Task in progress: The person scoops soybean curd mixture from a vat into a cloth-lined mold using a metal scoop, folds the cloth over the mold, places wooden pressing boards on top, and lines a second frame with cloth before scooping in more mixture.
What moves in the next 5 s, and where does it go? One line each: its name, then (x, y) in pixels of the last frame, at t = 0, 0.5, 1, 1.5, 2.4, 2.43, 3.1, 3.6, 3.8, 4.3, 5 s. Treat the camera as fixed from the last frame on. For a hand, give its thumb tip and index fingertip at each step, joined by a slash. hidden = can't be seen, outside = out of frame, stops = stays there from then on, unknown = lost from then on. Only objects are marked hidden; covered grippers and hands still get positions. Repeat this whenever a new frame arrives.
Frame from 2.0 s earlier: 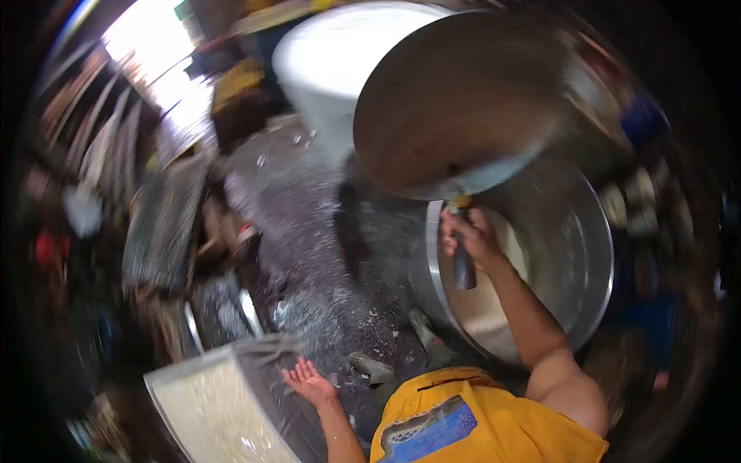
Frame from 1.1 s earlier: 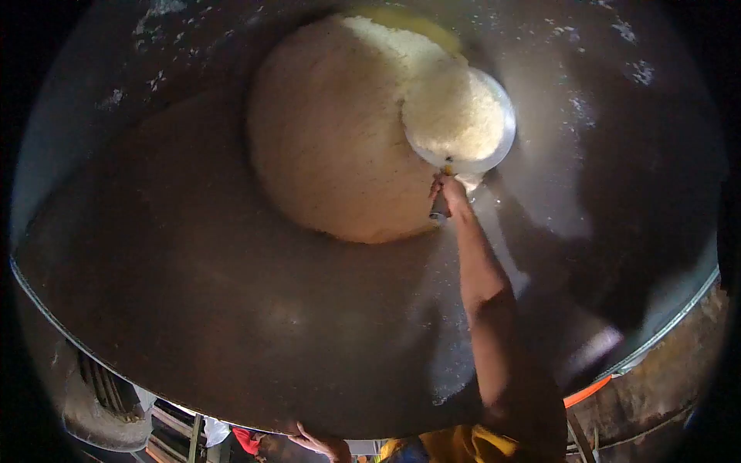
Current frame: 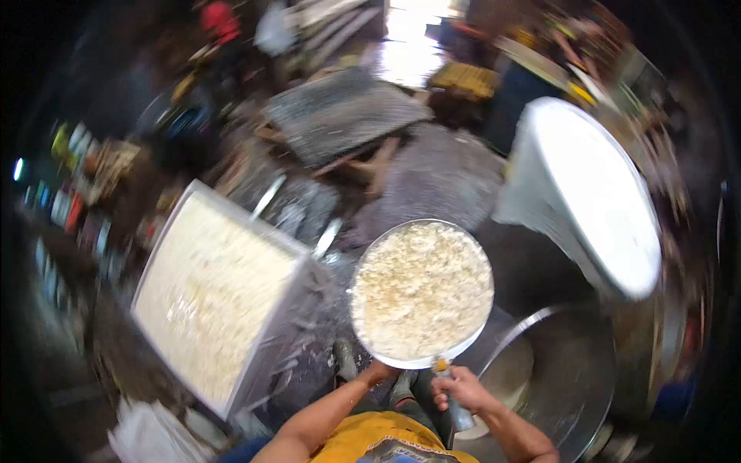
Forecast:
metal scoop with handle: (421, 296) (217, 310) (234, 243) (222, 227) (518, 307) (520, 310) (519, 307) (513, 322) stops
large white mold-lining cloth: (226, 301) (226, 301) (226, 301) (226, 301) (226, 301) (226, 301) (226, 301) (226, 301) (226, 301) (238, 299) (238, 379)
left hand: (411, 357)/(398, 333) (302, 274)/(313, 274) (333, 265)/(327, 267) (309, 265)/(308, 268) (328, 344)/(317, 339) (323, 360)/(313, 356) (302, 405)/(302, 408) (284, 366)/(290, 357) (290, 365)/(296, 357) (281, 408)/(286, 398) outside
right hand: (433, 384)/(436, 382) (225, 345)/(231, 348) (233, 255)/(240, 250) (223, 260)/(225, 256) (531, 352)/(537, 346) (533, 353)/(539, 347) (546, 323)/(549, 321) (478, 337)/(477, 322) (376, 369)/(370, 357) (359, 278)/(353, 279) (406, 167)/(399, 170)

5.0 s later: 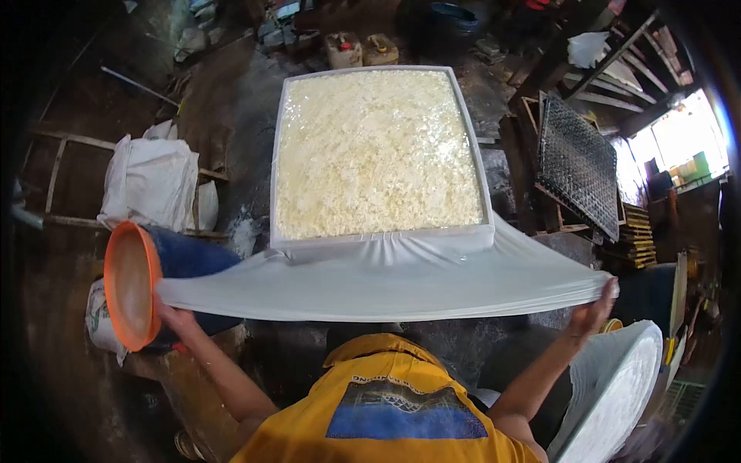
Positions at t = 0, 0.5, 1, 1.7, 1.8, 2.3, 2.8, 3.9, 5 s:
large white mold-lining cloth: (382, 260) (365, 160) (372, 162) (378, 149) (382, 152) (382, 156) (382, 156) (432, 57) (358, 67)
left hand: (153, 292)/(159, 282) (128, 146)/(117, 135) (243, 104)/(220, 121) (268, 164)/(284, 167) (274, 157)/(294, 162) (452, 157)/(429, 133) (489, 167)/(475, 143) (486, 168)/(476, 150) (288, 40)/(290, 37)
right hand: (612, 283)/(606, 277) (596, 126)/(606, 120) (502, 99)/(524, 104) (480, 153)/(467, 159) (464, 169)/(453, 179) (455, 138)/(456, 138) (431, 91)/(430, 93) (427, 0)/(413, 5) (493, 77)/(491, 70)

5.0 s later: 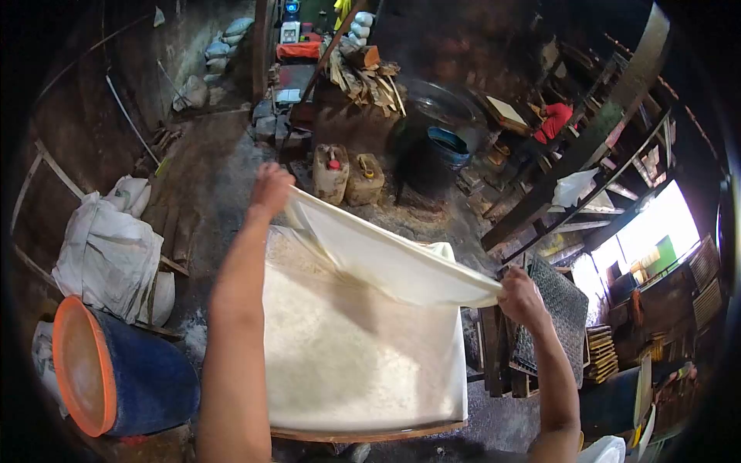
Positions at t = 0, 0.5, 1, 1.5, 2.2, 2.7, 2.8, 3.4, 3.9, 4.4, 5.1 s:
large white mold-lining cloth: (370, 301) (349, 306) (358, 359) (364, 373) (357, 339) (375, 343) stops
dark woven mat: (556, 315) (556, 315) (556, 315) (556, 315) (556, 315) (556, 315) (556, 315) (542, 354) (480, 358) (353, 333) (362, 336)
left hand: (284, 187)/(287, 185) (192, 232)/(188, 218) (191, 388)/(191, 383) (188, 398)/(191, 393) (243, 409)/(237, 395) (275, 391)/(256, 382) (283, 389)/(261, 381) (523, 365)/(518, 367) (495, 395)/(493, 380) (267, 387)/(254, 370) (266, 385)/(255, 369)
right hand: (502, 297)/(502, 289) (539, 271)/(543, 267) (516, 388)/(513, 383) (497, 425)/(500, 419) (463, 409)/(468, 402) (492, 399)/(503, 392) (512, 388)/(528, 378) (533, 393)/(537, 382) (539, 401)/(538, 402) (453, 384)/(460, 383) (486, 395)/(488, 396)

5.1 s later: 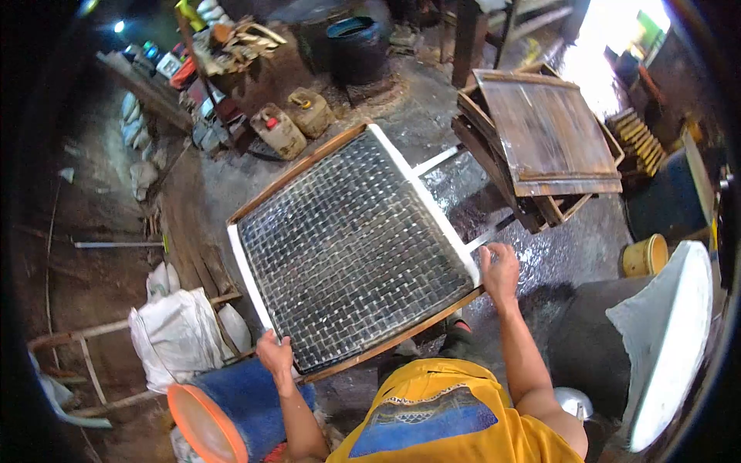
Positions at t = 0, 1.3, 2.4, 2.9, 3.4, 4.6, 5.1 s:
large white mold-lining cloth: (426, 203) (379, 228) (321, 303) (329, 258) (368, 243) (284, 290) (284, 290)
dark woven mat: (350, 249) (288, 198) stops
wooden pressing board: (546, 133) (546, 133) (546, 133) (546, 133) (546, 133) (546, 138) (417, 215)
left hand: (286, 340)/(271, 333) (314, 191)/(313, 179) (256, 352)/(256, 339) (306, 341)/(284, 318) (280, 259)/(258, 246) (505, 171)/(504, 167) (359, 328)/(358, 315)
right hand: (485, 250)/(491, 248) (403, 313)/(397, 301) (252, 271)/(247, 260) (257, 214)/(256, 206) (550, 360)/(552, 357) (621, 178)/(618, 189) (559, 231)/(550, 241)

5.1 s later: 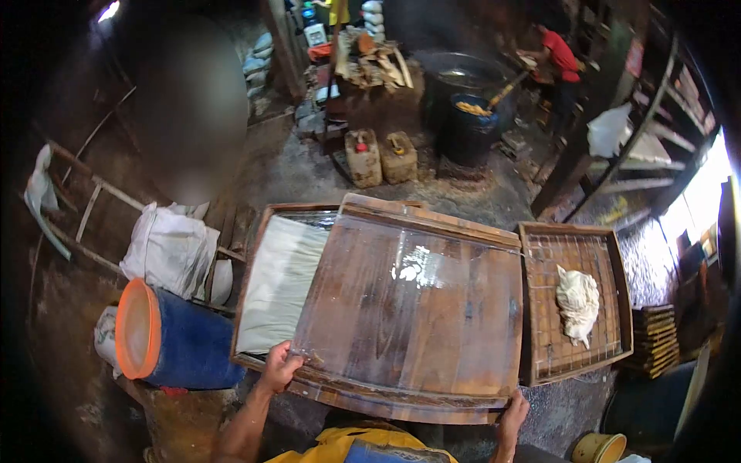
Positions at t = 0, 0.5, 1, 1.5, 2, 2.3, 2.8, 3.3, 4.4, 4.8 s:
wooden pressing board: (411, 307) (316, 287) (328, 291) (338, 295) (351, 290) (351, 290) (351, 290) (351, 290) (351, 290) hidden
wooden mold frame with grid base: (573, 303) (573, 303) (573, 303) (573, 303) (573, 303) (573, 303) (579, 304) (574, 297) (473, 266) (395, 227)
crumpled cream cloth: (577, 303) (577, 303) (577, 303) (577, 303) (577, 303) (577, 303) (578, 303) (574, 309) (492, 277) (414, 232)
left hand: (303, 358)/(310, 348) (228, 325)/(235, 321) (232, 327)/(228, 317) (239, 329)/(242, 326) (325, 328)/(321, 312) (511, 326)/(504, 316) (528, 329)/(525, 312) (512, 314)/(509, 302) (349, 286)/(352, 256) (276, 251)/(286, 237)
right hand: (519, 392)/(507, 395) (415, 355)/(409, 362) (418, 358)/(425, 359) (418, 362)/(426, 359) (536, 376)/(541, 374) (622, 358)/(625, 365) (624, 350)/(623, 348) (622, 328)/(620, 325) (596, 268)/(586, 269) (546, 209)/(537, 216)

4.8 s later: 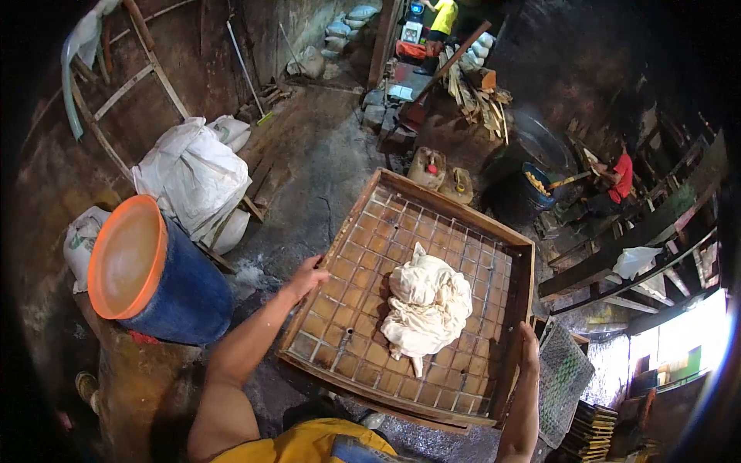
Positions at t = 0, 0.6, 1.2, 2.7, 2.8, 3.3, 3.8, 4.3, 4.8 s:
wooden mold frame with grid base: (415, 301) (441, 310) (512, 357) (462, 325) (460, 327) (466, 329) (475, 339) stops
crumpled cream cloth: (426, 307) (451, 308) (522, 354) (485, 327) (485, 327) (485, 329) (499, 323) (610, 370) outside
left hand: (321, 287)/(330, 272) (307, 348)/(304, 343) (415, 390)/(416, 387) (424, 260)/(417, 255) (423, 261)/(412, 257) (422, 258)/(421, 256) (435, 281)/(429, 243) (590, 357)/(595, 328) unknown
right hand: (522, 332)/(514, 331) (527, 412)/(520, 409) (555, 415)/(547, 413) (546, 299)/(557, 284) (546, 301)/(557, 288) (555, 302)/(565, 291) (525, 338)/(531, 330) (656, 417)/(662, 402) outside

